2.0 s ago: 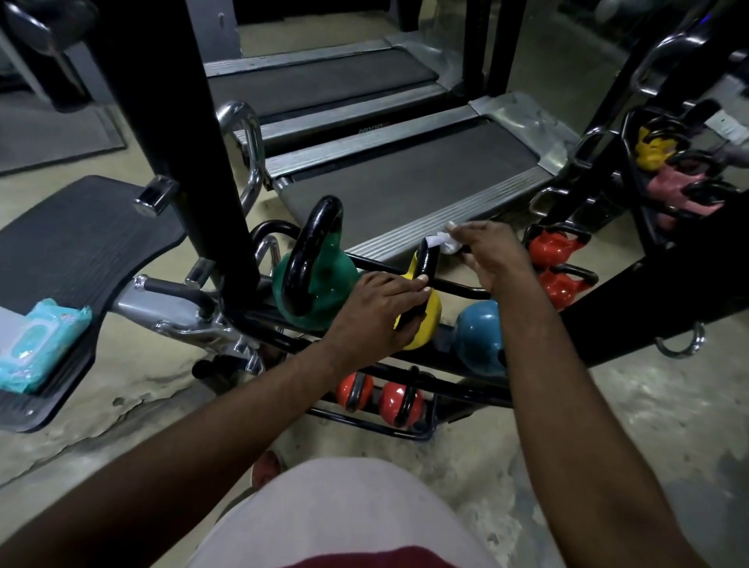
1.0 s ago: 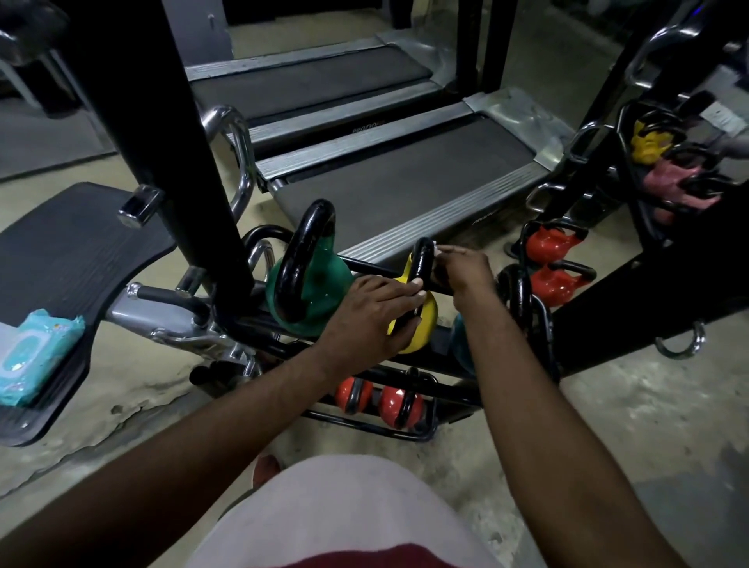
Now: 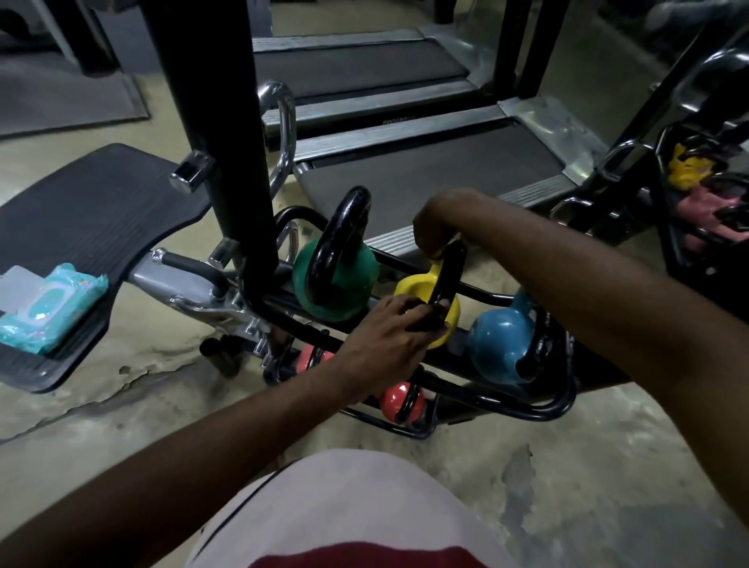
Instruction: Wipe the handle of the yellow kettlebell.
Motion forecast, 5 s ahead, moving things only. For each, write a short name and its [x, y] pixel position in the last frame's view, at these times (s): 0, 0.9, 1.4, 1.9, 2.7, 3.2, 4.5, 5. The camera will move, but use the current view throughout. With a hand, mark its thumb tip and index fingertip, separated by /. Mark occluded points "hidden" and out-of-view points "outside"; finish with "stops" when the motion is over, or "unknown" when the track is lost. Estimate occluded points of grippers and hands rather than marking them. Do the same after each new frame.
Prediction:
white wet wipe: [451, 249] [463, 267] [448, 270] [431, 272] [461, 287] hidden [455, 311] hidden
left hand: [423, 345]/[446, 321] [425, 339]/[443, 324] [426, 343]/[443, 323] [423, 341]/[442, 323] [420, 359]/[439, 336] [410, 386]/[431, 354] [452, 256]/[460, 246] [453, 255]/[461, 247]
right hand: [439, 257]/[448, 249] [459, 274]/[451, 271] [442, 248]/[444, 243] [434, 273]/[429, 274] [456, 291]/[455, 285] [427, 277]/[434, 263] [454, 320]/[452, 303] [420, 304]/[423, 297]

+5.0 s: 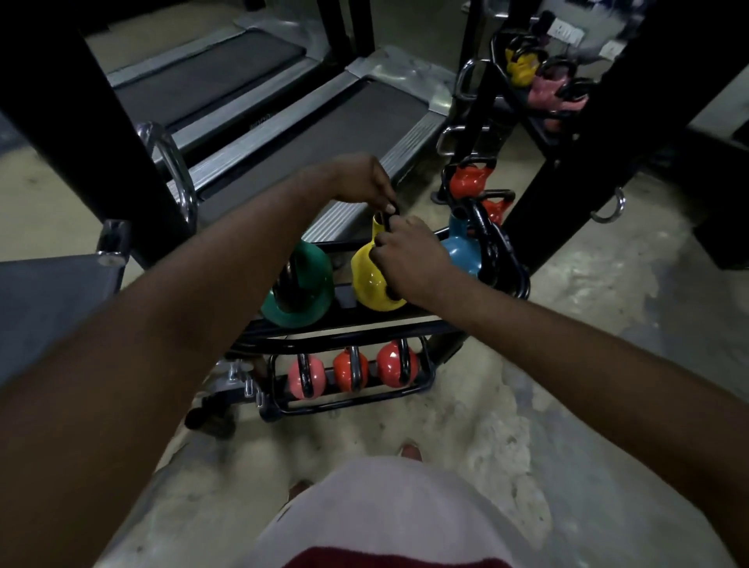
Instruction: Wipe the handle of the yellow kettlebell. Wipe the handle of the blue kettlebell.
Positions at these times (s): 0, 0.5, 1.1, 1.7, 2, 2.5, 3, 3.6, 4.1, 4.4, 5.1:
white wet wipe: hidden hidden [412, 256] [404, 286] [407, 286] [411, 285] [419, 273] [462, 276] [496, 279] [507, 264] [494, 244]
left hand: [389, 212]/[392, 203] [389, 211]/[392, 201] [394, 222]/[393, 203] [393, 222]/[392, 204] [393, 223]/[391, 205] [391, 221]/[392, 202] [394, 210]/[392, 200] [490, 212]/[481, 202] [497, 215]/[482, 205] [495, 213]/[484, 201] [481, 203]/[482, 199]
right hand: [385, 265]/[383, 258] [362, 253]/[372, 254] [409, 259]/[398, 256] [403, 299]/[403, 289] [390, 293]/[382, 273] [404, 295]/[404, 277] [411, 285]/[405, 270] [491, 271]/[482, 266] [501, 289]/[495, 280] [505, 270]/[501, 257] [487, 257]/[487, 244]

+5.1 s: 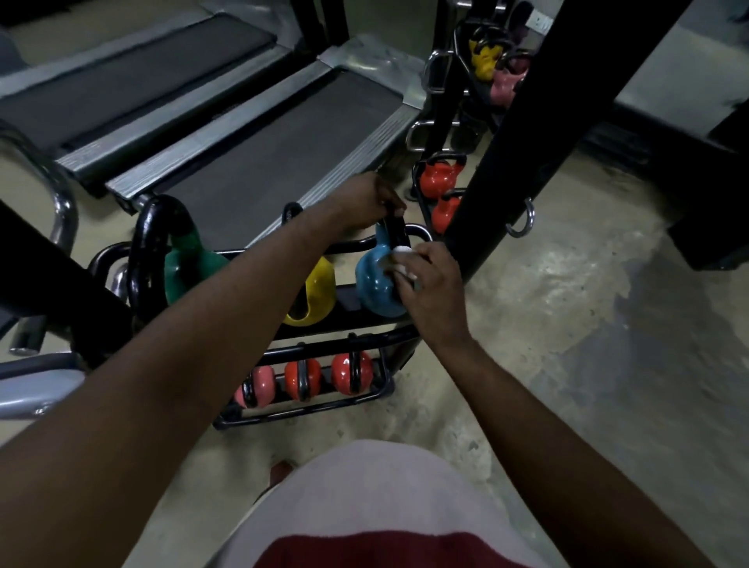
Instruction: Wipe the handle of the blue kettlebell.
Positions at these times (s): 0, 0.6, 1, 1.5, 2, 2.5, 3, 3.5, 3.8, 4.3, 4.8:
white wet wipe: [403, 259] [413, 256] [388, 253] [404, 210] [377, 222] [375, 207] [388, 207] [403, 206] [374, 218] [389, 212] [405, 206]
left hand: [398, 211]/[401, 206] [376, 260]/[384, 251] [400, 326]/[415, 299] [399, 294]/[406, 270] [399, 291]/[413, 257] [398, 288]/[411, 257] [396, 279]/[409, 261] [391, 285]/[409, 259] [407, 311]/[417, 277] [404, 322]/[417, 292] [398, 323]/[411, 291]
right hand: [396, 273]/[395, 259] [417, 259]/[409, 249] [390, 252]/[385, 248] [396, 214]/[396, 215] [375, 222]/[384, 203] [370, 205]/[387, 201] [398, 215]/[400, 212] [401, 206]/[396, 203] [376, 220]/[374, 213] [380, 222]/[373, 218] [399, 209]/[400, 215]

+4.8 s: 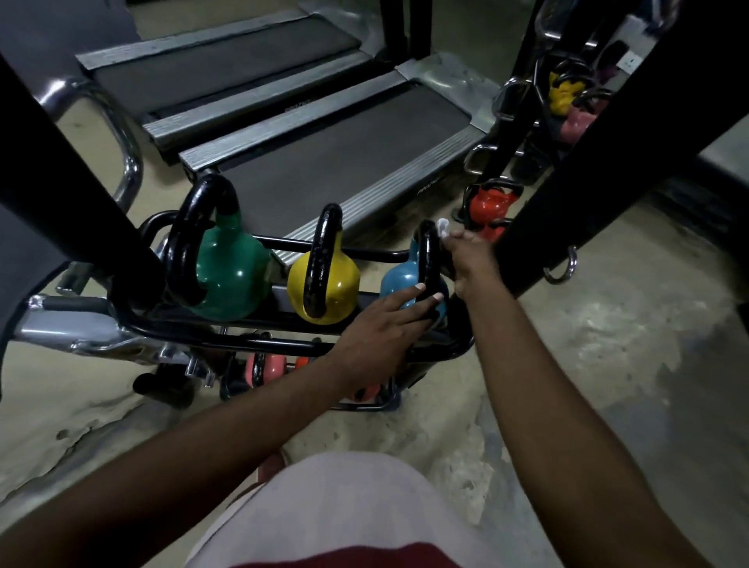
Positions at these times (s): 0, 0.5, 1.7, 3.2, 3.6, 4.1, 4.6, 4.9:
white wet wipe: [442, 228] [412, 264] [440, 244] [411, 238] [424, 242] [440, 247] [444, 271] [418, 273]
left hand: [410, 344]/[431, 314] [414, 349]/[430, 318] [401, 357]/[427, 323] [407, 355]/[430, 320] [418, 355]/[431, 317] [405, 355]/[423, 330] [402, 273]/[413, 236] [435, 232]/[436, 224]
right hand: [436, 230]/[436, 236] [440, 253]/[433, 249] [449, 238]/[437, 239] [410, 237]/[409, 231] [410, 274]/[408, 261] [440, 253]/[439, 242] [446, 283]/[438, 266] [423, 289]/[418, 274]

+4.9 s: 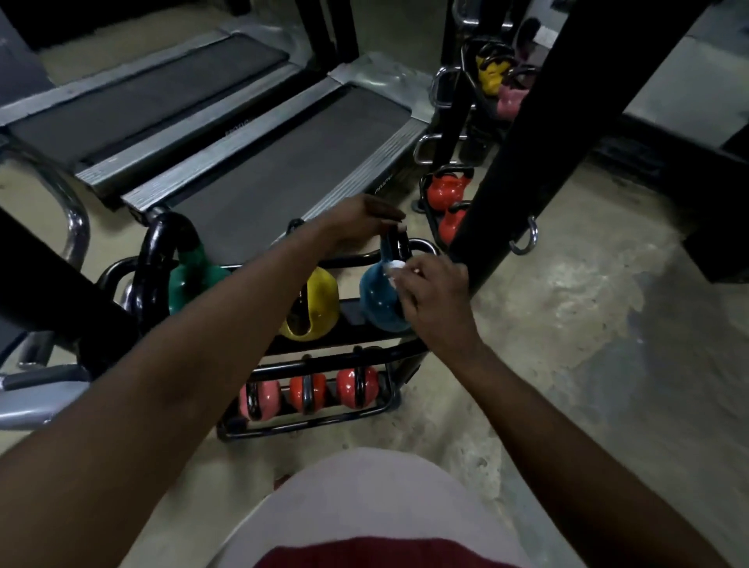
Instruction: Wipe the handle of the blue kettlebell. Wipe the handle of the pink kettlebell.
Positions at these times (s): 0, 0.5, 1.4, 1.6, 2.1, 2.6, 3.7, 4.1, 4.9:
white wet wipe: [393, 271] [393, 285] [409, 303] [393, 276] [421, 300] [422, 293] [259, 437] [247, 401] [253, 415]
left hand: [402, 228]/[401, 219] [399, 228]/[402, 221] [405, 231]/[405, 220] [406, 227]/[404, 218] [412, 237]/[400, 213] [400, 244]/[392, 231] [231, 410]/[246, 397] [250, 378]/[245, 358] [255, 381]/[253, 373]
right hand: [401, 284]/[394, 271] [405, 299]/[400, 286] [411, 316]/[413, 303] [394, 298]/[394, 289] [426, 309]/[421, 292] [418, 308]/[411, 290] [262, 442]/[260, 439] [255, 405]/[248, 396] [256, 419]/[252, 420]

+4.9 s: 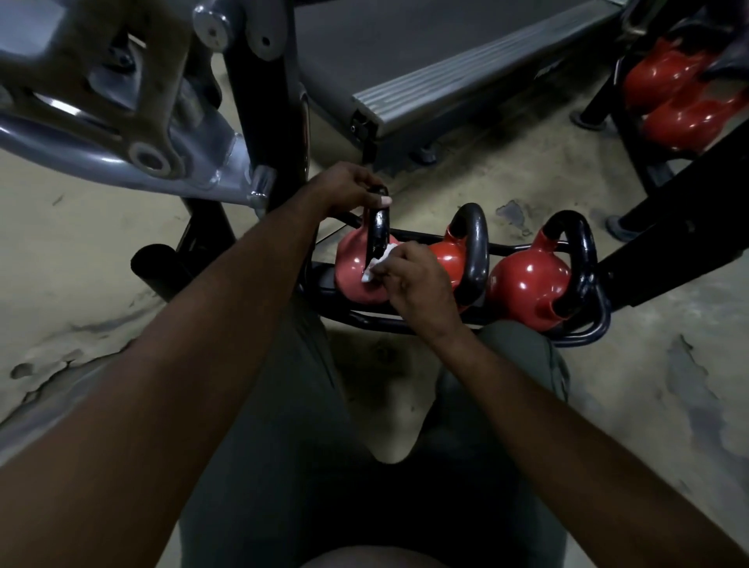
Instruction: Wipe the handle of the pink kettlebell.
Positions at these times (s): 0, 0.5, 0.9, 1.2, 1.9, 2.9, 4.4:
white wet wipe: [378, 263] [373, 272] [388, 236] [368, 232] [383, 194] [365, 188] hidden
left hand: [389, 207]/[386, 195] [389, 203]/[386, 185] [356, 196]/[361, 179] [389, 304]/[394, 289] [382, 265]/[388, 239] [374, 296]/[388, 260] [380, 299]/[389, 257]
right hand: [382, 274]/[375, 273] [380, 275]/[384, 268] [388, 245]/[391, 238] [372, 229]/[376, 224] [381, 196]/[388, 190] [367, 186]/[370, 181] [357, 193]/[364, 196]

